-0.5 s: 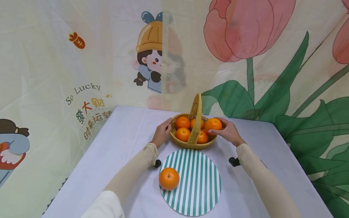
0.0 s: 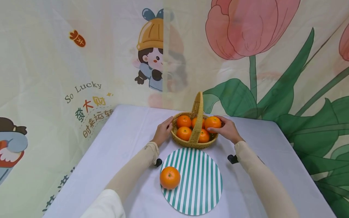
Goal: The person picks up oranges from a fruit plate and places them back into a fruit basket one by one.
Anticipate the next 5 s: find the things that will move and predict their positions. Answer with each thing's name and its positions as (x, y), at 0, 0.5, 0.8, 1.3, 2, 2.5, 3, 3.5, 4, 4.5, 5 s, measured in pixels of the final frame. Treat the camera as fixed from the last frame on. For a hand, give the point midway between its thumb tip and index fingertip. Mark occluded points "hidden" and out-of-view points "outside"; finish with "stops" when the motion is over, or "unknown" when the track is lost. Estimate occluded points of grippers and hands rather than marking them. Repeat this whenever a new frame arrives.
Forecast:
right hand: (210, 123) (209, 123) (209, 122) (211, 122) (218, 131) (201, 145) (195, 152) (174, 165) (164, 174) (164, 178) (164, 179)

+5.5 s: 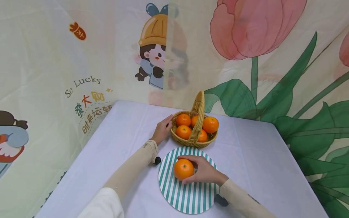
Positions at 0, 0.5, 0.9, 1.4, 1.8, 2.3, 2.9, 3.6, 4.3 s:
orange: (184, 170) (208, 156) (215, 137) (210, 118) (199, 114) (191, 113) (188, 116) (191, 118) hidden
right hand: (179, 170) (203, 155) (211, 136) (205, 117) (195, 113) (188, 111) (185, 115) (186, 117) unknown

